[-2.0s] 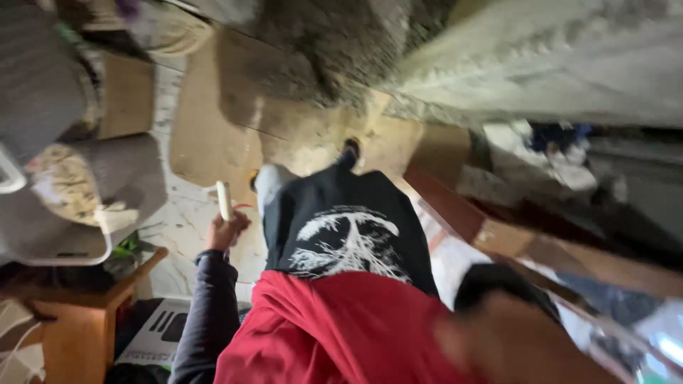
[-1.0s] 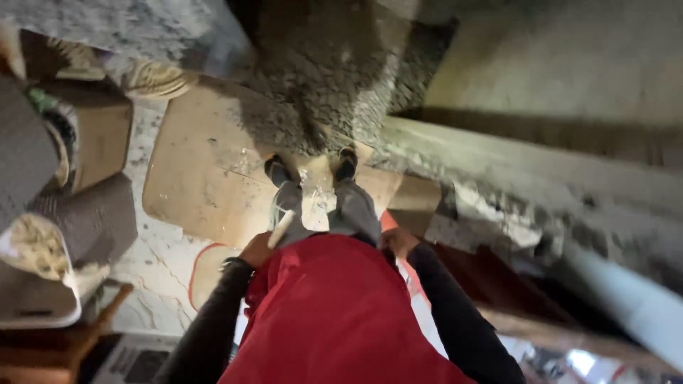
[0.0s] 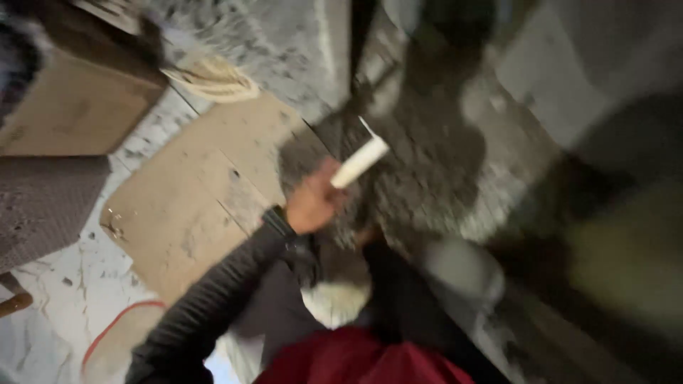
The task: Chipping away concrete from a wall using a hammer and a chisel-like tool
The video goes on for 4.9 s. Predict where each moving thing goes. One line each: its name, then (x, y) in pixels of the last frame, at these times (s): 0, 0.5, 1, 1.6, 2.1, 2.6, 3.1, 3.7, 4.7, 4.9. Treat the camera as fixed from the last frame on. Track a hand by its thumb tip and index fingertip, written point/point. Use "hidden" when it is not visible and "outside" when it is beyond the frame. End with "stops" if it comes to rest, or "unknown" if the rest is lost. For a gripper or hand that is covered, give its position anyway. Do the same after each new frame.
cream-handled nail chisel: (357, 163) (289, 131) (279, 156) (274, 156) (272, 156) (261, 155) (271, 159) (283, 168) (292, 177) (269, 179)
claw hammer: (366, 199) (358, 185) (395, 307) (383, 357) (365, 348) (328, 333) (375, 311) (322, 334) (337, 340) (363, 358)
left hand: (342, 196)/(342, 174) (297, 163)/(284, 149) (284, 192)/(266, 179) (286, 191)/(272, 178) (282, 188)/(268, 181) (280, 188)/(266, 186) (283, 193)/(267, 194) (295, 200)/(276, 201) (289, 198)/(275, 193) (281, 222)/(266, 207)
right hand: (329, 213)/(339, 203) (354, 191)/(364, 181) (380, 222)/(382, 212) (409, 281)/(381, 266) (371, 246)/(352, 257) (354, 227)/(338, 249) (398, 225)/(359, 226) (374, 240)/(346, 241) (350, 221)/(350, 240) (361, 239)/(369, 245)

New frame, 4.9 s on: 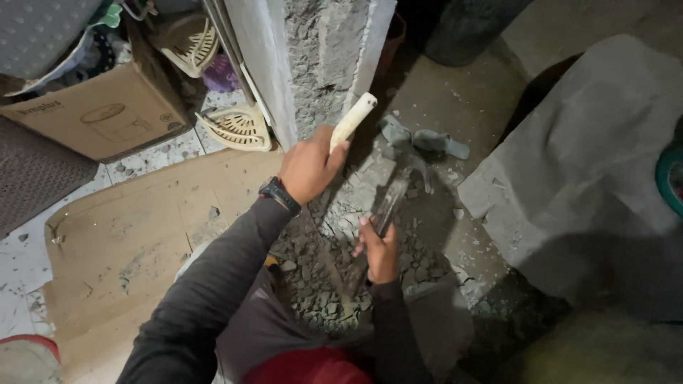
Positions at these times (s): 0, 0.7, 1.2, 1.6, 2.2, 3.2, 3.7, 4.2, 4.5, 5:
cream-handled nail chisel: (352, 119) (345, 121) (344, 120) (341, 127) (339, 124) (340, 130) (340, 127) (339, 125) (328, 133) (330, 124)
claw hammer: (390, 205) (400, 194) (379, 170) (397, 175) (429, 197) (390, 171) (397, 158) (397, 179) (401, 206) (399, 200)
left hand: (344, 147)/(330, 145) (340, 145)/(325, 144) (340, 148)/(322, 150) (336, 147)/(322, 146) (335, 146)/(323, 146) (337, 152)/(327, 150) (337, 152)/(326, 147) (335, 151)/(323, 151) (324, 152)/(310, 152) (326, 151)/(314, 151)
right hand: (365, 216)/(366, 227) (392, 218)/(367, 245) (365, 190)/(353, 222) (386, 192)/(369, 217) (401, 206)/(379, 211) (377, 212)/(374, 210) (389, 174)/(378, 204) (389, 199)/(367, 216) (397, 232)/(375, 224) (385, 221)/(375, 222)

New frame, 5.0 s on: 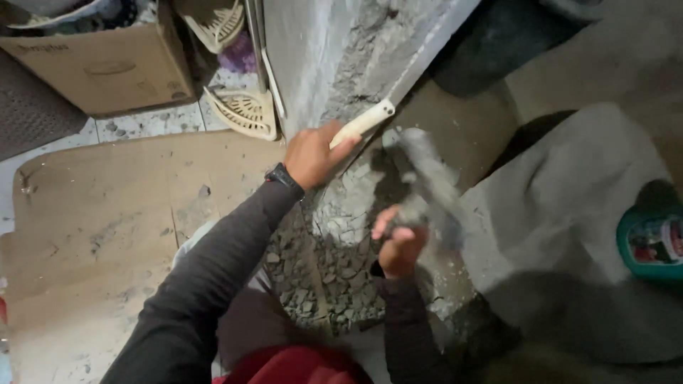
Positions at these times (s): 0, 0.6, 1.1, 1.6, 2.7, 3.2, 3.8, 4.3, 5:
cream-handled nail chisel: (362, 123) (361, 128) (362, 124) (362, 115) (366, 115) (380, 136) (392, 118) (395, 118) (395, 111)
claw hammer: (414, 210) (436, 259) (413, 187) (406, 163) (374, 222) (348, 256) (386, 233) (413, 171) (425, 166)
left hand: (353, 148)/(339, 145) (352, 145)/(338, 143) (355, 144)/(340, 144) (357, 139)/(341, 140) (364, 137)/(342, 146) (365, 158)/(357, 144) (379, 140)/(367, 132) (385, 142)/(365, 139) (381, 135)/(362, 132)
right hand: (398, 228)/(384, 226) (422, 254)/(400, 221) (410, 209)/(388, 215) (404, 179)/(384, 202) (365, 228)/(354, 256) (333, 266)/(339, 271) (375, 232)/(363, 254) (423, 199)/(378, 197) (432, 181)/(388, 193)

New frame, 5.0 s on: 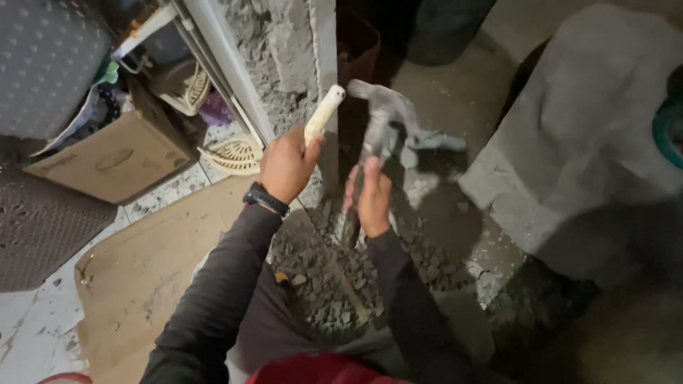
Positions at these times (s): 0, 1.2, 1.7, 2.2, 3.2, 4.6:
cream-handled nail chisel: (323, 113) (312, 121) (312, 118) (309, 113) (262, 152) (319, 120)
claw hammer: (369, 149) (396, 211) (348, 157) (364, 165) (362, 205) (361, 155)
left hand: (320, 139)/(305, 144) (308, 146)/(290, 149) (307, 147)/(291, 151) (306, 143)/(289, 147) (246, 167)/(238, 158) (319, 146)/(307, 157)
right hand: (380, 160)/(349, 188) (419, 214)/(367, 218) (369, 173)/(339, 183) (368, 170)/(329, 186) (374, 193)/(346, 218) (381, 161)/(349, 183)

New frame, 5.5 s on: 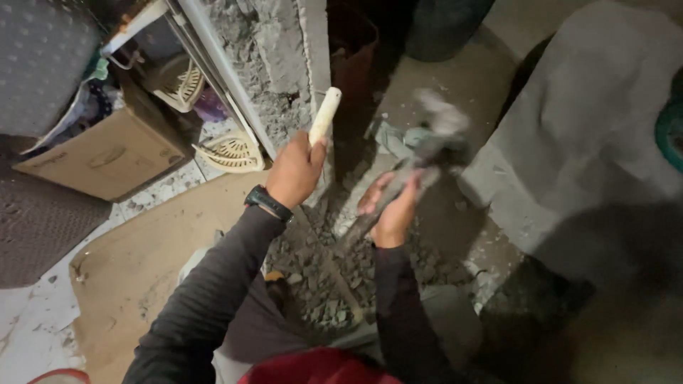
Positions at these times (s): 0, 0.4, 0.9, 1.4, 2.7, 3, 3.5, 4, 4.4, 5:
cream-handled nail chisel: (324, 116) (318, 123) (295, 136) (317, 119) (333, 156) (351, 200) (275, 131) (272, 114) (263, 107) (264, 114)
claw hammer: (395, 187) (390, 177) (378, 221) (410, 199) (367, 225) (355, 274) (340, 266) (339, 270) (368, 242) (426, 303)
left hand: (320, 138)/(308, 148) (315, 147)/(302, 152) (284, 157)/(276, 156) (318, 146)/(303, 154) (317, 173)/(316, 170) (337, 210)/(330, 201) (259, 162)/(252, 152) (260, 135)/(249, 128) (256, 136)/(245, 130) (252, 143)/(239, 132)
right hand: (419, 164)/(373, 177) (399, 171)/(355, 182) (394, 197)/(364, 218) (430, 191)/(392, 208) (353, 234)/(353, 246) (348, 287)/(348, 293) (339, 283)/(341, 285) (334, 281)/(336, 287) (374, 248)/(367, 253) (385, 307)/(391, 304)

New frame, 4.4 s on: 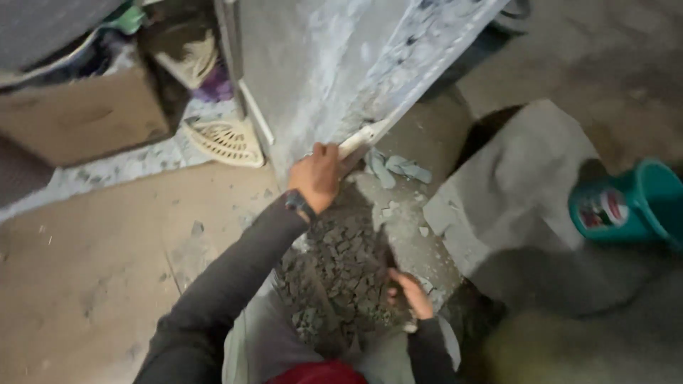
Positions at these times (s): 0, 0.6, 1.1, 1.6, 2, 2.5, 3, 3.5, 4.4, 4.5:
cream-handled nail chisel: (355, 142) (377, 159) (389, 158) (382, 142) (381, 147) (382, 149) (385, 150) (386, 151) (383, 143) (385, 141)
claw hammer: (392, 269) (485, 343) (626, 356) (512, 210) (455, 224) (412, 204) (417, 210) (435, 217) (435, 215) (468, 263)
left hand: (342, 165)/(331, 156) (360, 181)/(350, 168) (376, 176)/(368, 161) (371, 163)/(359, 156) (369, 167)/(359, 159) (370, 170)/(365, 161) (375, 167)/(367, 160) (375, 165)/(366, 159) (372, 160)/(356, 160) (373, 160)/(357, 162)
right hand: (397, 276)/(388, 278) (450, 341)/(453, 339) (633, 373)/(638, 323) (500, 226)/(458, 214) (457, 244)/(412, 232) (406, 224)/(388, 228) (419, 225)/(385, 248) (435, 229)/(395, 243) (433, 226)/(391, 244) (462, 275)/(410, 247)

